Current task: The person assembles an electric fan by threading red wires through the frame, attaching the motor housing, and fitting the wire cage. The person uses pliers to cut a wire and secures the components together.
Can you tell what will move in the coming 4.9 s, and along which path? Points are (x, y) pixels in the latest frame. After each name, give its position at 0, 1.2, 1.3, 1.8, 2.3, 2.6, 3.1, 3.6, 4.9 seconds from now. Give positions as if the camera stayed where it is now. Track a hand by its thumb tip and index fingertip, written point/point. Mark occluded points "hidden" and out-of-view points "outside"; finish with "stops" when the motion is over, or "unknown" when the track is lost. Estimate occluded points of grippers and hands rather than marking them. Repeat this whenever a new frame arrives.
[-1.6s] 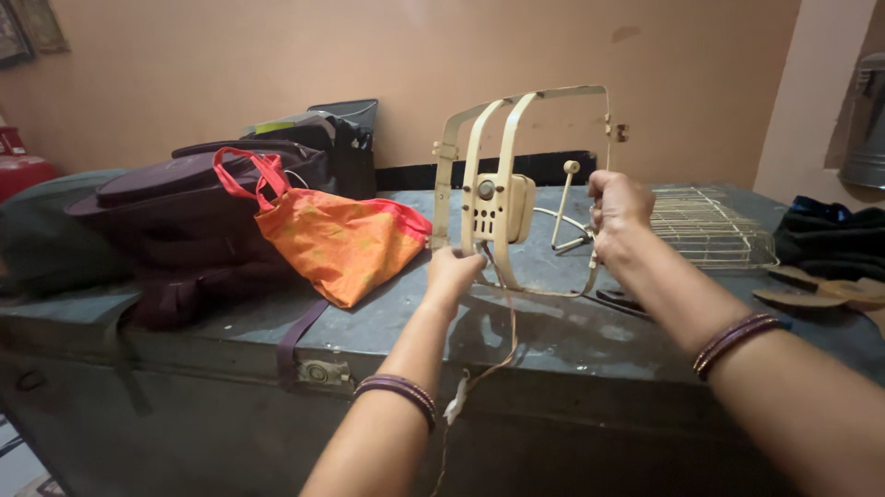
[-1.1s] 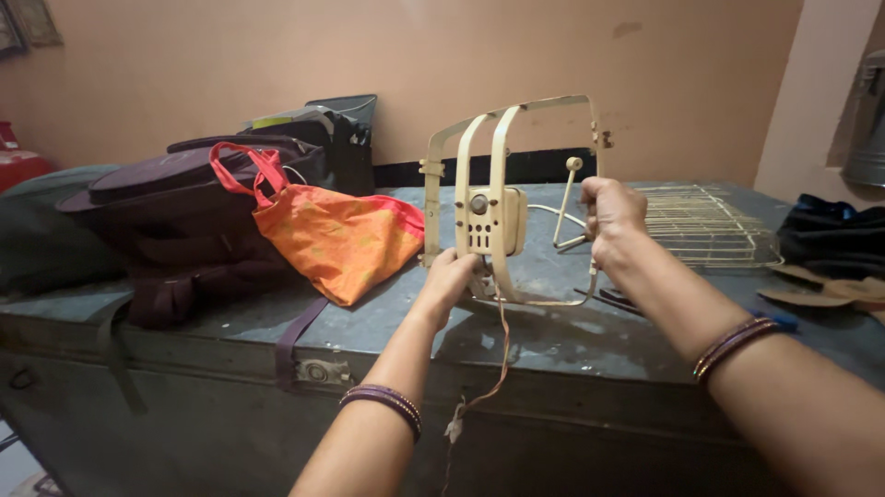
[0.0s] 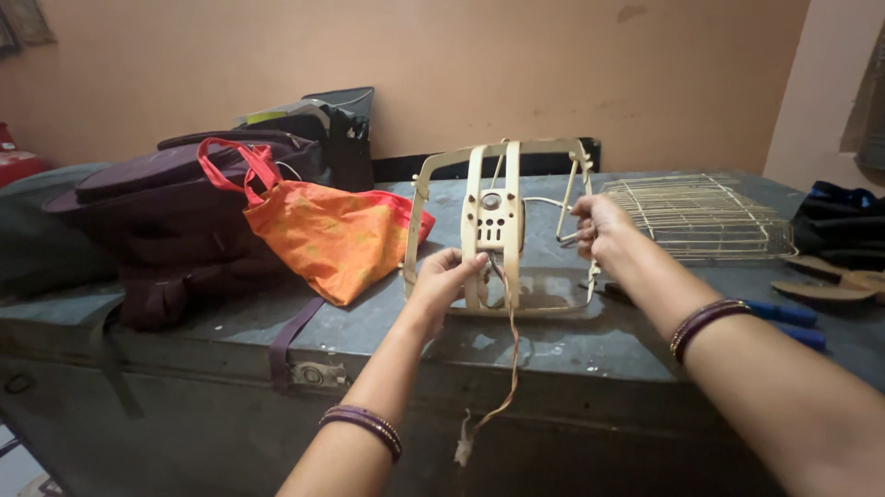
cream fan frame with motor housing: (498, 225) (491, 253) (491, 250) (490, 261) (487, 262) (491, 256) (495, 261) (488, 257) (480, 254)
long red and twisted power cord: (514, 366) (529, 358) (531, 356) (526, 355) (533, 352) (545, 355) (601, 357) (569, 363) (569, 363)
left hand: (480, 257)/(481, 264) (479, 246)/(476, 253) (481, 244)/(475, 252) (479, 243)/(472, 253) (475, 247)/(458, 245) (485, 286)/(486, 263) (477, 235)/(483, 253) (425, 248)/(395, 253) (433, 318)/(427, 286)
right hand: (575, 209)/(586, 210) (555, 237)/(554, 246) (554, 232)/(557, 237) (519, 242)/(532, 243) (510, 275)/(524, 273) (514, 269)/(528, 269) (532, 268)/(534, 272) (558, 266)/(577, 251) (567, 256)/(588, 263)

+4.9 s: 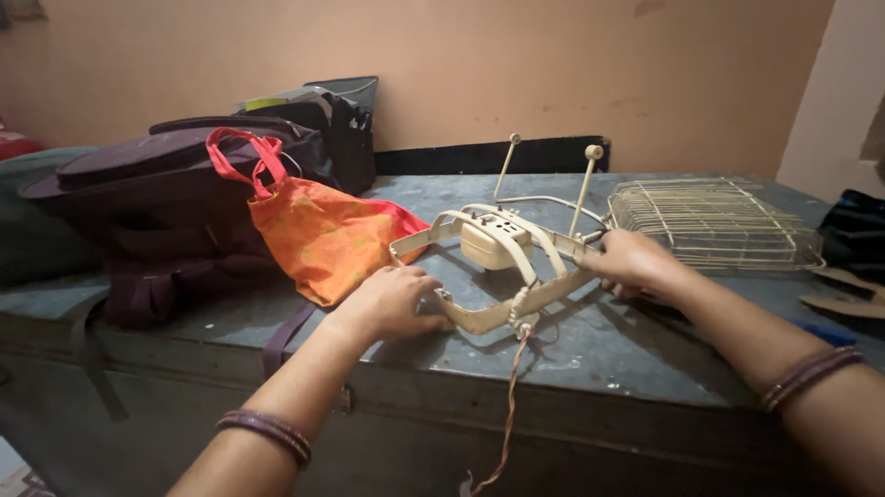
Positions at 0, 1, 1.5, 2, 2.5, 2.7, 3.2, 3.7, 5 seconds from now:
cream fan frame with motor housing: (492, 257) (503, 267) (503, 266) (495, 272) (496, 272) (494, 272) (493, 269) (500, 275) (500, 275)
cream wire fan cage with widely spaced bars: (708, 220) (708, 220) (708, 220) (705, 222) (715, 221) (723, 202) (725, 148) (581, 125) (499, 228)
left hand: (442, 322)/(436, 288) (566, 326)/(517, 312) (578, 237)/(552, 224) (575, 241)/(547, 237) (568, 243)/(546, 237) (566, 243)/(546, 236) (556, 236)/(543, 233) (426, 193)/(462, 197) (430, 235)/(433, 243)
right hand: (581, 260)/(601, 268) (574, 232)/(577, 254) (641, 225)/(639, 219) (657, 250)/(653, 224) (672, 216)/(668, 212) (684, 195)/(689, 186) (659, 178)/(675, 169) (569, 234)/(571, 214) (472, 337)/(458, 298)

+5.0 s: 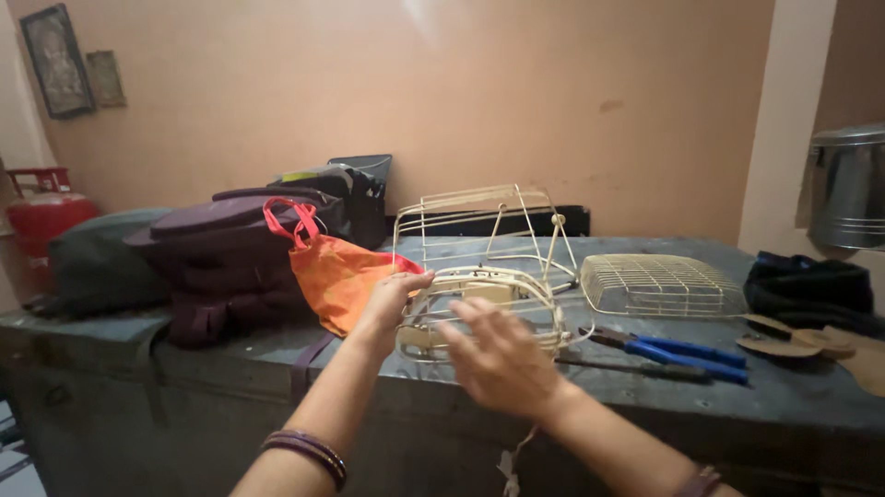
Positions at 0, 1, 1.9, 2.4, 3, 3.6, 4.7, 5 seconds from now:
cream wire fan cage with widely spaced bars: (481, 269) (485, 311) (487, 317) (487, 316) (487, 317) (485, 311) (477, 288) (477, 284)
long red and twisted power cord: (526, 440) (526, 440) (526, 440) (526, 440) (526, 440) (526, 440) (543, 425) (506, 405)
left hand: (430, 274)/(432, 281) (434, 294)/(429, 299) (435, 297)/(430, 306) (433, 297)/(429, 306) (439, 293)/(420, 294) (509, 377)/(509, 299) (519, 313)/(521, 269) (514, 303)/(514, 261)
right hand: (459, 347)/(449, 316) (550, 302)/(553, 289) (558, 308)/(557, 303) (556, 308)/(556, 304) (566, 307)/(562, 303) (579, 329)/(581, 333) (547, 423)/(529, 402) (528, 388)/(524, 379)

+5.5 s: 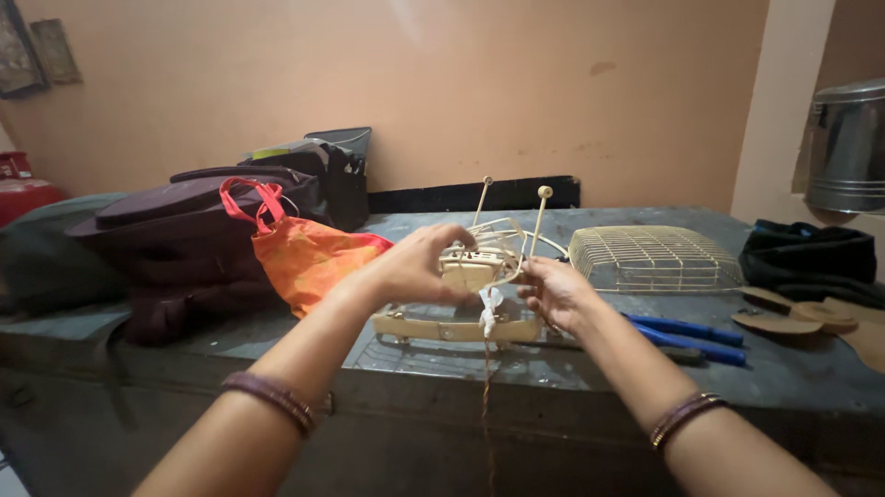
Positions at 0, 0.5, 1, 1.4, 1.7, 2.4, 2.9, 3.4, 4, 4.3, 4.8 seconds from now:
cream wire fan cage with widely spaced bars: (445, 257) (458, 285) (454, 293) stops
long red and twisted power cord: (488, 338) (480, 354) (479, 327) (501, 286) (508, 303) (513, 248) (501, 241) (534, 236) (506, 232) (525, 226) (506, 227)
left hand: (471, 298)/(472, 245) (494, 333)/(493, 289) (501, 257)/(496, 243) (518, 219)/(502, 223) (519, 215)/(503, 222) (514, 261)/(507, 271) (501, 199)/(500, 216) (527, 266)/(521, 266) (513, 187)/(513, 200) (527, 254)/(514, 259) (513, 250)/(504, 256)
right hand: (525, 258)/(514, 262) (524, 265)/(513, 253) (530, 264)/(536, 237) (524, 252)/(533, 242) (503, 266)/(498, 268) (536, 175)/(529, 186) (504, 253)/(502, 269) (576, 182)/(563, 187) (500, 256)/(497, 267) (545, 198)/(533, 209) (513, 255)/(512, 265)

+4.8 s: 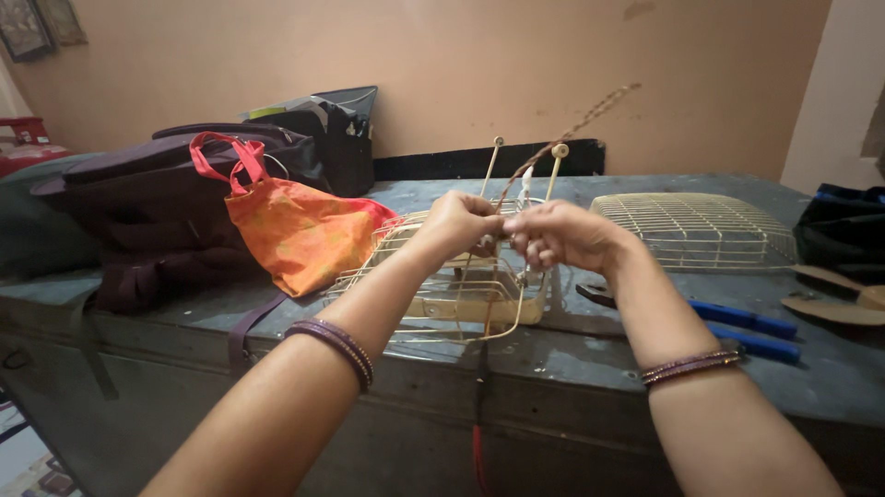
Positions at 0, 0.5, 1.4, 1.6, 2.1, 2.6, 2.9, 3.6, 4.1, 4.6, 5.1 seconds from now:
long red and twisted power cord: (506, 193) (510, 198) (516, 203) (513, 207) (531, 198) (506, 199) (545, 194) (503, 206) (538, 211) (495, 231) (505, 220)
left hand: (511, 221)/(502, 228) (518, 169)/(505, 189) (507, 220)/(493, 199) (507, 224)/(495, 209) (529, 217)/(510, 228) (536, 155)/(518, 164) (536, 223)/(510, 239) (520, 176)/(506, 186) (536, 236)/(516, 245) (508, 205)/(495, 210) (531, 201)/(502, 216)
right hand: (510, 226)/(509, 238) (522, 181)/(513, 195) (513, 203)/(508, 217) (513, 200)/(511, 216) (600, 137)/(584, 146) (506, 209)/(501, 221) (579, 148)/(567, 157) (500, 217)/(497, 235) (560, 165)/(550, 178) (507, 217)/(501, 233) (541, 168)/(534, 179)

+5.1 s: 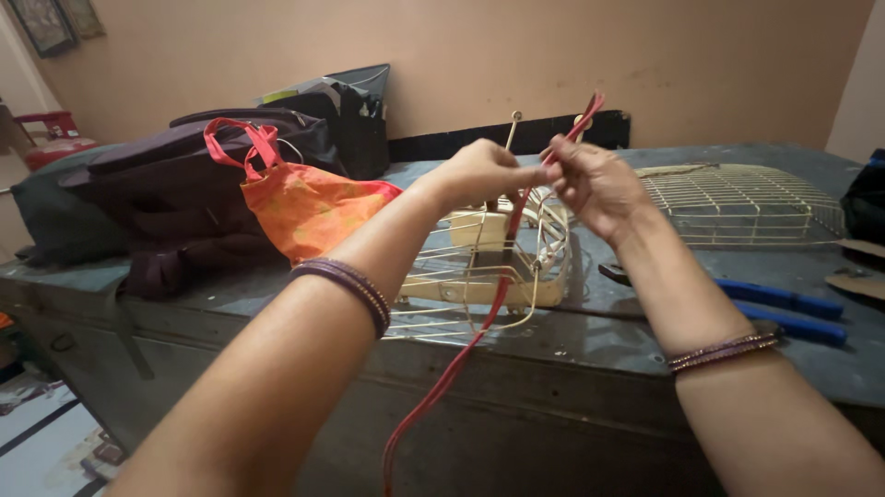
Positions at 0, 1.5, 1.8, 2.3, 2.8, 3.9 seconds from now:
long red and twisted power cord: (523, 197) (510, 190) (516, 198) (521, 187) (506, 192) (503, 197)
left hand: (549, 177)/(519, 194) (553, 160)/(536, 159) (562, 154)/(525, 160) (531, 199)/(517, 211) (536, 137)/(517, 144) (510, 136)/(501, 148)
right hand: (560, 142)/(553, 154) (511, 202)/(502, 218) (528, 170)/(525, 184) (554, 150)/(542, 160) (507, 231)/(504, 241) (501, 234)/(496, 243)

